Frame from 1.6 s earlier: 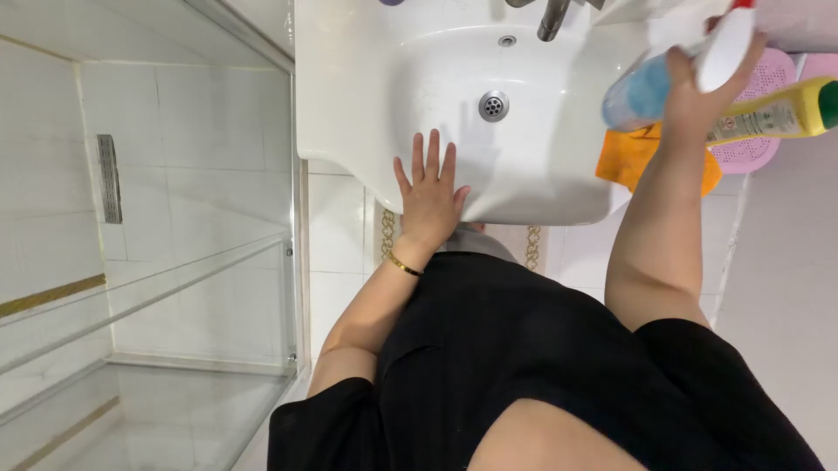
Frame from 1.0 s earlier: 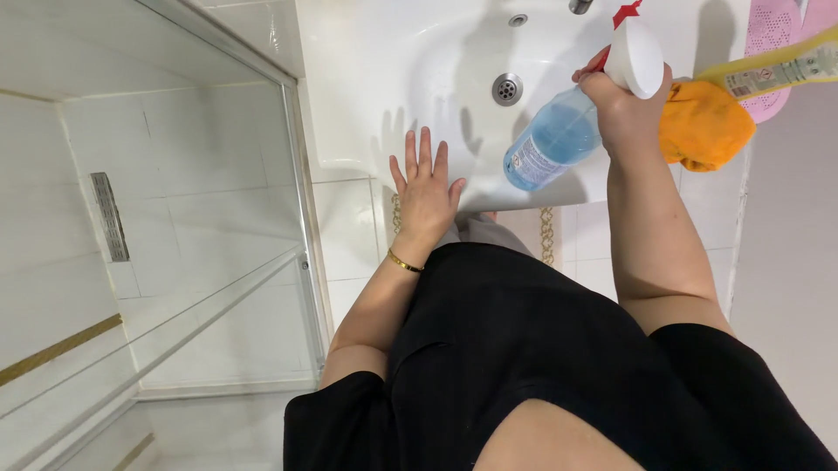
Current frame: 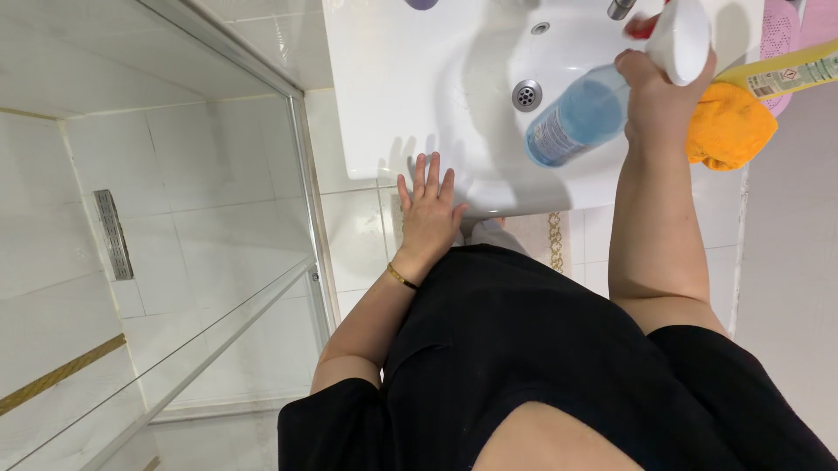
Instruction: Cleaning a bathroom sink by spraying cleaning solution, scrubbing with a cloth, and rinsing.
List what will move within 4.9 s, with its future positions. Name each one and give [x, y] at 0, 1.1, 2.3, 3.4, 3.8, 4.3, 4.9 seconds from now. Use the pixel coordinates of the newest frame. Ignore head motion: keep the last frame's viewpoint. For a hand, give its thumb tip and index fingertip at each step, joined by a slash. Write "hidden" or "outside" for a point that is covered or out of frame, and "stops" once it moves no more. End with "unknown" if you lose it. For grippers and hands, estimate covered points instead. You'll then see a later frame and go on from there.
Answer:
blue spray bottle: [600, 102] [595, 148] [578, 134] [573, 201] [569, 258] [542, 194] [505, 204]
left hand: [464, 207]/[450, 173] [457, 212]/[442, 175] [459, 205]/[442, 172] [369, 180]/[353, 162] [397, 161]/[383, 138] [409, 193]/[395, 172] [402, 190]/[387, 172]
right hand: [624, 62]/[650, 17] [599, 107]/[604, 76] [571, 95]/[566, 68] [561, 160]/[564, 130] [562, 222]/[566, 205] [529, 165]/[531, 140] [484, 175]/[482, 145]

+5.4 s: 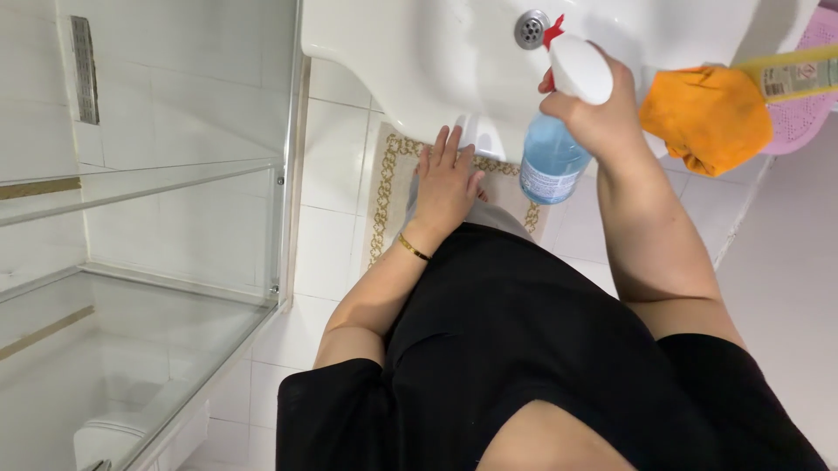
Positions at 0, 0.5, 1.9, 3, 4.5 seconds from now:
blue spray bottle: [559, 135] [621, 127] outside outside [632, 156]
left hand: [480, 176]/[469, 146] [466, 167]/[455, 141] [505, 168]/[497, 145] unknown
right hand: [549, 101]/[553, 65] [634, 77]/[654, 52] outside outside [677, 100]/[697, 77]

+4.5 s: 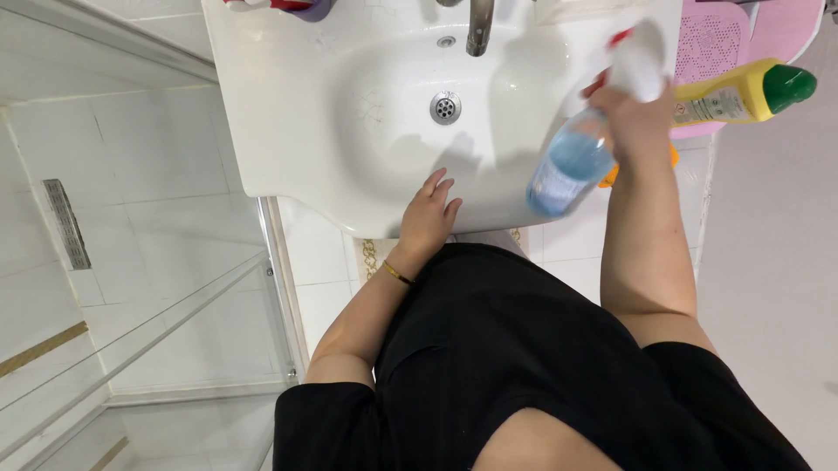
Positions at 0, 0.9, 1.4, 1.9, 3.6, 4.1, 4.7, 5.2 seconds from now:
blue spray bottle: [585, 148] [587, 173] [680, 110] [762, 54] [720, 32] stops
yellow cream cleaner bottle with green cap: [733, 98] [733, 98] [733, 98] [733, 98] [743, 41] [569, 141] [422, 230] [516, 190]
left hand: [457, 202]/[450, 182] [459, 200]/[451, 183] [475, 192]/[467, 180] [532, 184]/[520, 172] unknown
right hand: [605, 90]/[615, 66] [605, 122]/[611, 98] unknown

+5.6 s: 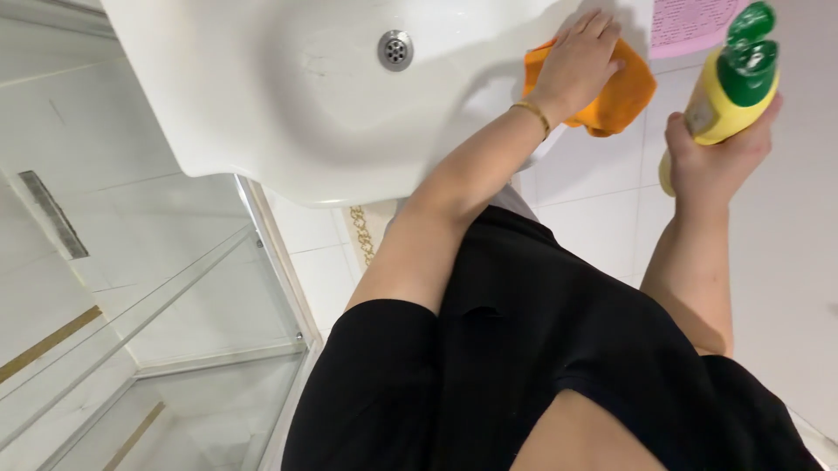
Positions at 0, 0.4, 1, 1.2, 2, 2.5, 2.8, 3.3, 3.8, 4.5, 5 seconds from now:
yellow cream cleaner bottle with green cap: [723, 98] [746, 54] [659, 20] [633, 26] [605, 62] outside outside outside stops
orange cloth: [602, 89] [578, 50] [507, 56] [518, 63] [512, 80] [517, 83] [549, 74] [591, 59] [558, 26] [581, 6] outside
left hand: [616, 64]/[613, 28] [573, 43]/[576, 35] [483, 57]/[503, 35] [479, 59]/[508, 39] [468, 67]/[505, 55] [465, 70]/[502, 52] [497, 60]/[534, 45] [542, 35]/[579, 22] [543, 63]/[573, 39] outside outside
right hand: [682, 127]/[738, 87] [728, 94]/[777, 36] outside outside/[664, 0] [650, 66]/[606, 39] outside outside [685, 10]/[625, 3] outside/[574, 8] outside outside

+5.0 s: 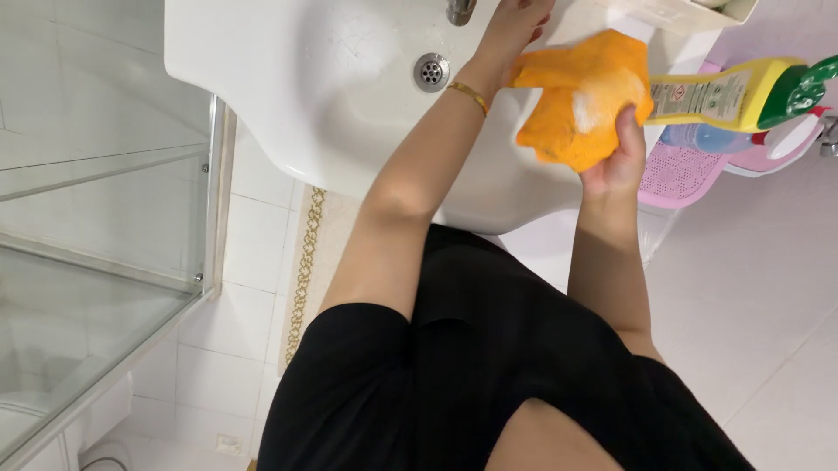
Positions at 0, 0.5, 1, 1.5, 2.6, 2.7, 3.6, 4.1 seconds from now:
orange cloth: [583, 101] [620, 115] [594, 38] outside [534, 9] outside outside [530, 27]
left hand: outside/[551, 8] outside outside [527, 8]/outside outside/[532, 5] outside/[527, 1] [529, 1]/[527, 12] [523, 34]/[512, 53]
right hand: [633, 107]/[610, 66] [718, 117]/[677, 69] [644, 34]/outside outside outside outside outside outside

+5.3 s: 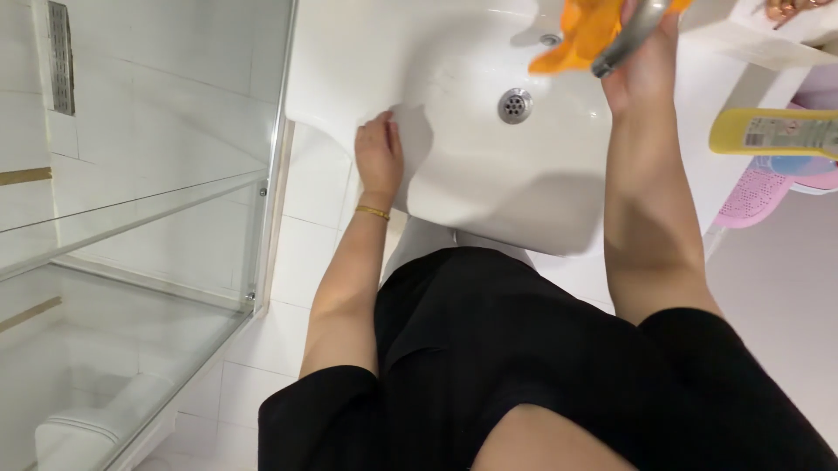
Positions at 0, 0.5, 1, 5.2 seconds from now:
orange cloth: [587, 31] [614, 34] [647, 36] [585, 126]
left hand: [391, 123]/[389, 114] [411, 132]/[406, 118] [399, 131]/[397, 118] unknown

